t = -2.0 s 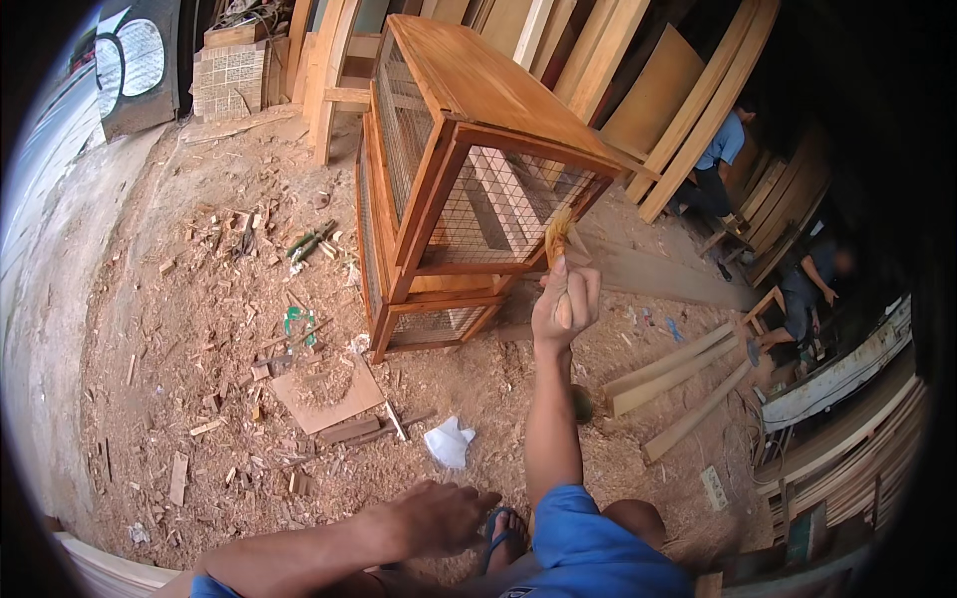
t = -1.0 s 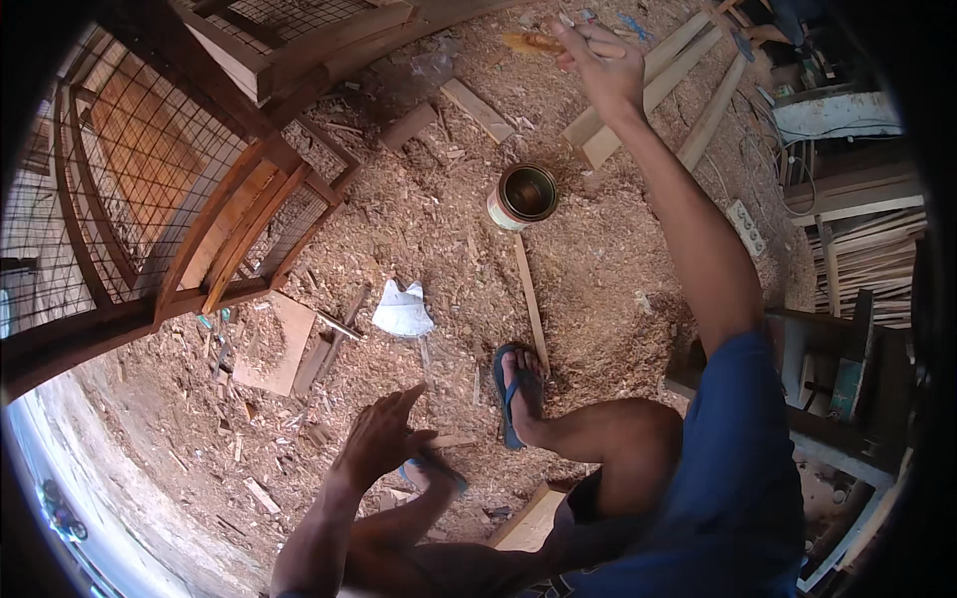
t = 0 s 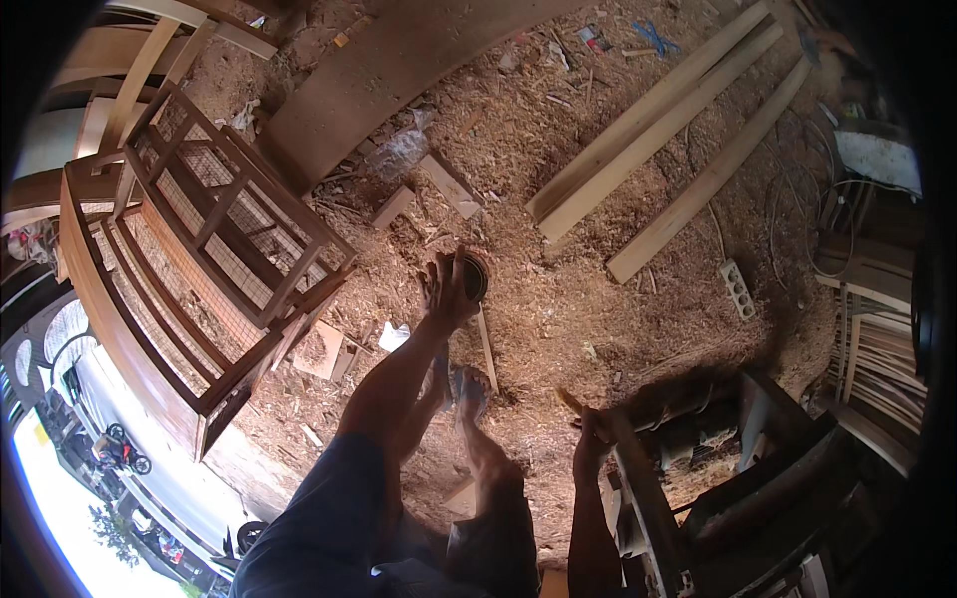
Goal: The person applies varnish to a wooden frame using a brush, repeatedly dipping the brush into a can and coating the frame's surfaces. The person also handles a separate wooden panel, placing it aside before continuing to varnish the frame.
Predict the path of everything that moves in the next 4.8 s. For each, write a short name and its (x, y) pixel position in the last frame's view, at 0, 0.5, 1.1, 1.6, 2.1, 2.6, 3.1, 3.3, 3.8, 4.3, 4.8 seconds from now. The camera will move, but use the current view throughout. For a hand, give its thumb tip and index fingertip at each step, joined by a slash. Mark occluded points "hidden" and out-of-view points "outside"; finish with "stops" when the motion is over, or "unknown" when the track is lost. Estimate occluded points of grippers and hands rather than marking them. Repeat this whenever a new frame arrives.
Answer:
wooden-handled paintbrush: (577, 408) (638, 82) outside (294, 98) (362, 196) (326, 126) (281, 119) (279, 112) (240, 88) (150, 80) (157, 106)
open varnish can: (470, 278) (423, 176) (385, 141) (391, 176) (412, 247) (408, 237) (410, 236) (406, 229) (386, 201) stops
left hand: (478, 302)/(458, 245) (460, 194)/(399, 159) (429, 136)/(362, 144) (412, 138)/(380, 199) (417, 213)/(415, 279) (410, 210)/(411, 273) (401, 221)/(403, 263) (405, 219)/(416, 248) (370, 90)/(387, 107) (334, 109)/(345, 125) (361, 49)/(374, 65)
right hand: (588, 412)/(588, 409) (645, 81)/(645, 78) outside (298, 88)/(298, 94) (342, 164)/(344, 176) (323, 109)/(326, 121) (287, 110)/(281, 120) (282, 102)/(278, 110) (243, 71)/(237, 81) (154, 64)/(145, 73) (150, 91)/(149, 101)

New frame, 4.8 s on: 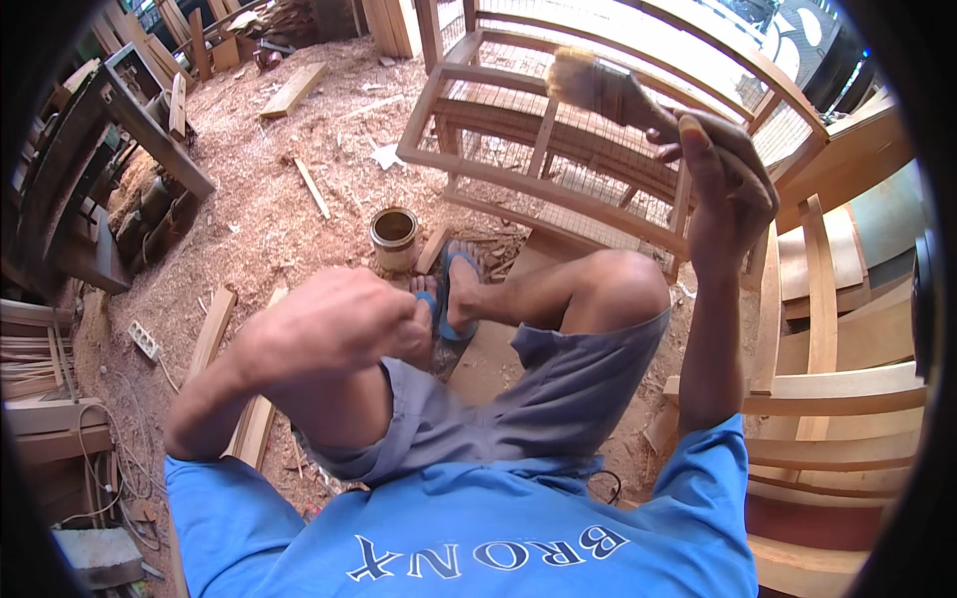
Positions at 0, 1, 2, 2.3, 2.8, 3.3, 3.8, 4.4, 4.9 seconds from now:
wooden-handled paintbrush: (646, 114) (483, 34) (599, 51) (624, 83) (698, 159) (615, 371) hidden hidden (543, 42)
open varnish can: (393, 239) (393, 239) (401, 238) (402, 236) (360, 195) (195, 79) outside outside outside
left hand: (414, 341)/(394, 327) (456, 429)/(446, 415) (420, 268)/(365, 231) (425, 261)/(377, 226) (388, 222)/(345, 186) (215, 99)/(178, 86) outside outside outside
right hand: (685, 129)/(677, 121) (476, 42)/(465, 32) (431, 51)/(421, 40) (418, 48)/(412, 42) (470, 27)/(473, 24) (497, 109)/(502, 102) (444, 104)/(464, 131) outside outside

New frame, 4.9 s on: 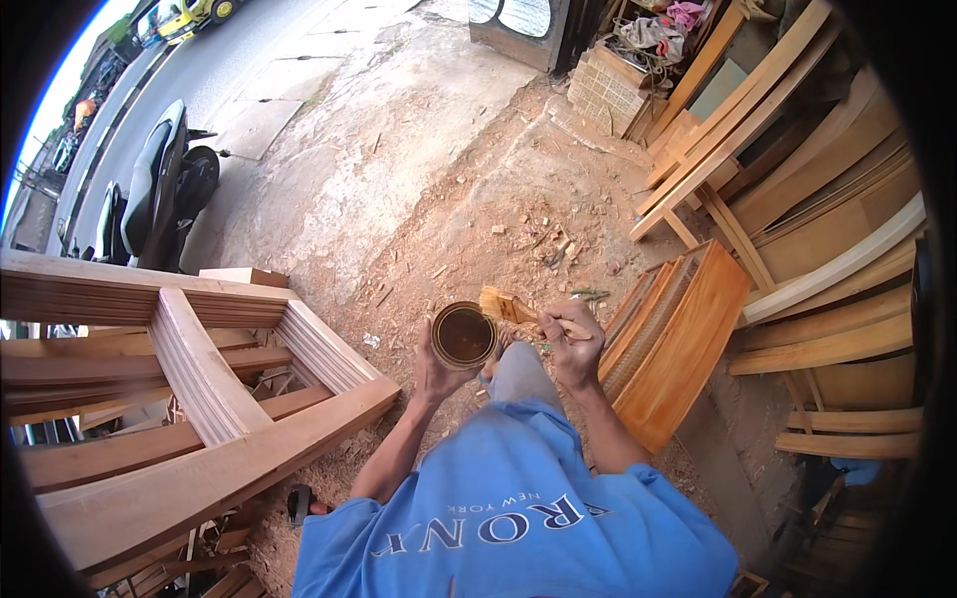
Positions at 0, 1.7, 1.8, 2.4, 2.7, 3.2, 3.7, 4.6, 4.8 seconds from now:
wooden-handled paintbrush: (535, 318) hidden hidden (552, 164) hidden hidden hidden hidden hidden
open varnish can: (464, 336) (558, 151) stops
left hand: (484, 362)/(440, 317) (553, 163)/(557, 147) (553, 164)/(557, 148) (539, 164)/(541, 148) (523, 152)/(524, 138) (543, 133)/(548, 134) (689, 193)/(687, 200) (724, 264)/(707, 263) (727, 263)/(709, 262)
right hand: (543, 318)/(546, 322) (513, 181)/(527, 199) (513, 179)/(526, 198) (499, 170)/(513, 185) (493, 169)/(504, 184) (500, 194)/(496, 212) (551, 409)/(537, 404) (608, 467)/(596, 445) (608, 463)/(600, 441)

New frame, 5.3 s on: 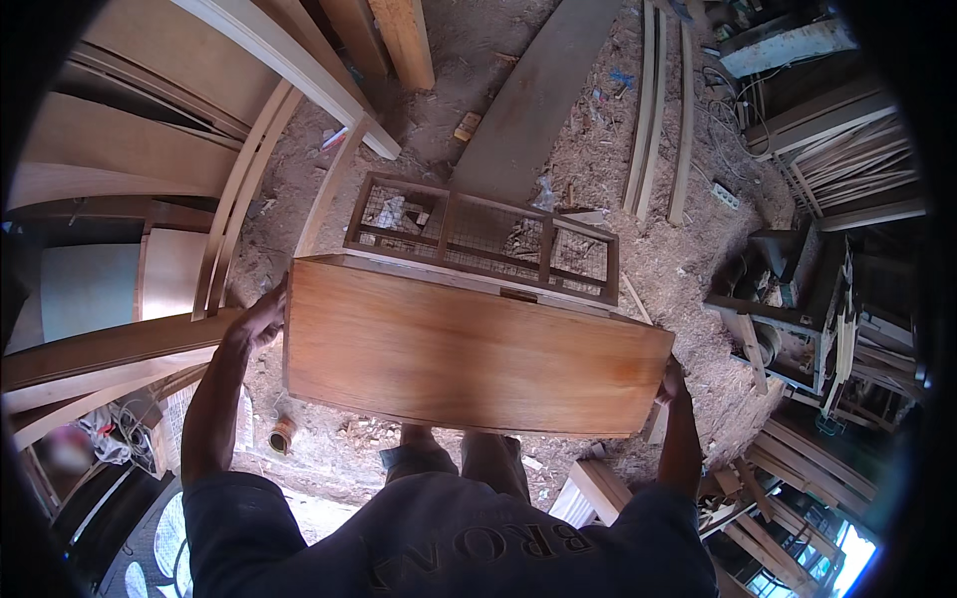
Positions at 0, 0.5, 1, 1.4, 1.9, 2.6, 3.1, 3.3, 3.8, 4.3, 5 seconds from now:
wooden cage frame with wire mesh: (478, 326) (492, 367) (510, 390) (490, 392) (454, 363) (440, 353) (443, 364) stops
left hand: (283, 274)/(304, 296) (278, 425)/(303, 435) (441, 543)/(434, 526) (544, 523)/(535, 515) (583, 468)/(574, 446) (575, 450)/(565, 430) (593, 458)/(590, 432) (611, 467)/(617, 451) (660, 475)/(658, 470) outside outside/(316, 592)
right hand: (665, 347)/(644, 348) (707, 268)/(690, 278) (610, 151)/(600, 176) (335, 212)/(388, 206) (237, 331)/(286, 297) (236, 289)/(265, 260) (528, 253)/(533, 237) (623, 332)/(617, 309) (583, 527)/(569, 513) outside outside

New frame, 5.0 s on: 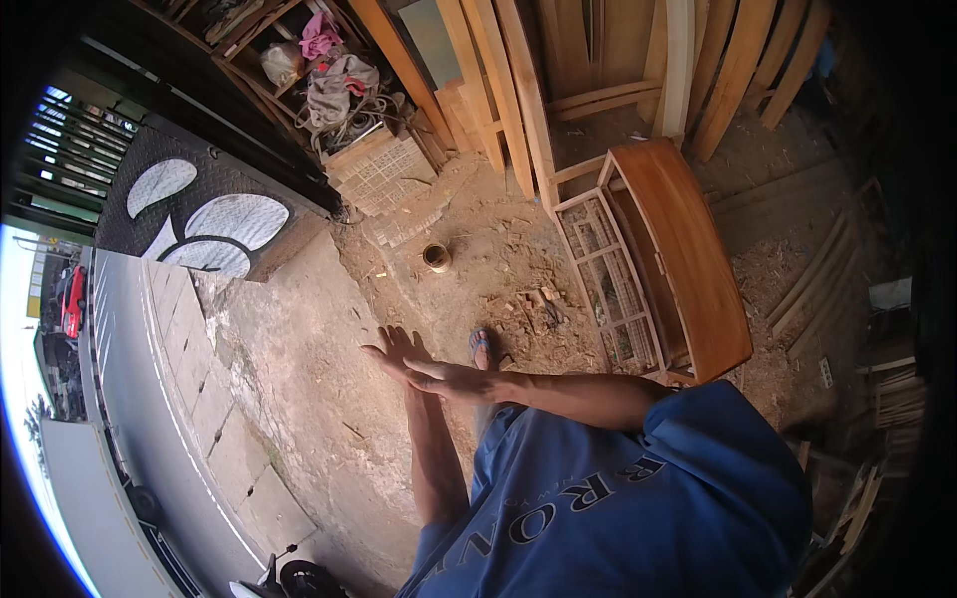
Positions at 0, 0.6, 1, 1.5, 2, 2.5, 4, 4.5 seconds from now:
open varnish can: (437, 259) (437, 259) (437, 259) (436, 257) (475, 220) (529, 245) (573, 276) (575, 277)
left hand: (363, 345)/(382, 325) (446, 248)/(448, 242) (435, 272)/(417, 245) (435, 269)/(426, 237) (469, 229)/(482, 191) (523, 251)/(554, 224) (550, 281)/(574, 253) (565, 290)/(580, 264)
right hand: (409, 379)/(398, 355) (514, 260)/(523, 261) (535, 265)/(539, 261) (536, 301)/(538, 292) (546, 317)/(562, 311) (550, 329)/(568, 326) (558, 309)/(571, 304) (565, 280)/(572, 279)

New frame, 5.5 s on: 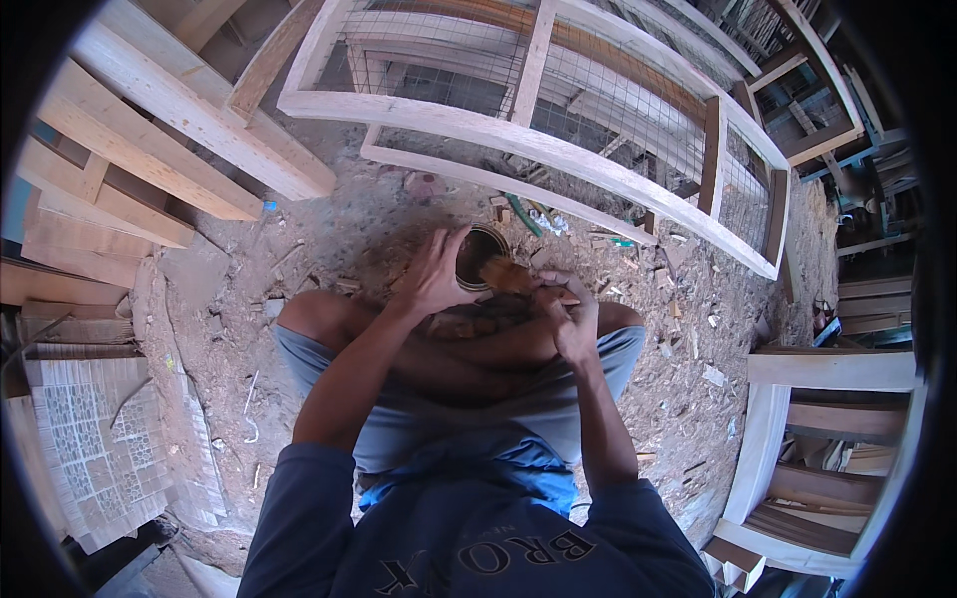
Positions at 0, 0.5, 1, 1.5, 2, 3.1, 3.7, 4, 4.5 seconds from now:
wooden-handled paintbrush: (529, 284) (540, 281) (517, 243) (530, 247) (641, 289) outside outside outside outside
open varnish can: (480, 260) (482, 255) (468, 234) (469, 236) (461, 243) stops
left hand: (480, 293)/(465, 222) (486, 287)/(464, 214) (477, 267)/(443, 199) (482, 271)/(444, 202) (451, 271)/(413, 204) (387, 248)/(377, 243) (391, 255)/(380, 245) (390, 252)/(379, 244) (393, 247)/(384, 241)
right hand: (543, 294)/(541, 277) (562, 276)/(558, 268) (529, 236)/(536, 242) (546, 242)/(549, 249) (679, 311)/(666, 305) outside outside outside outside

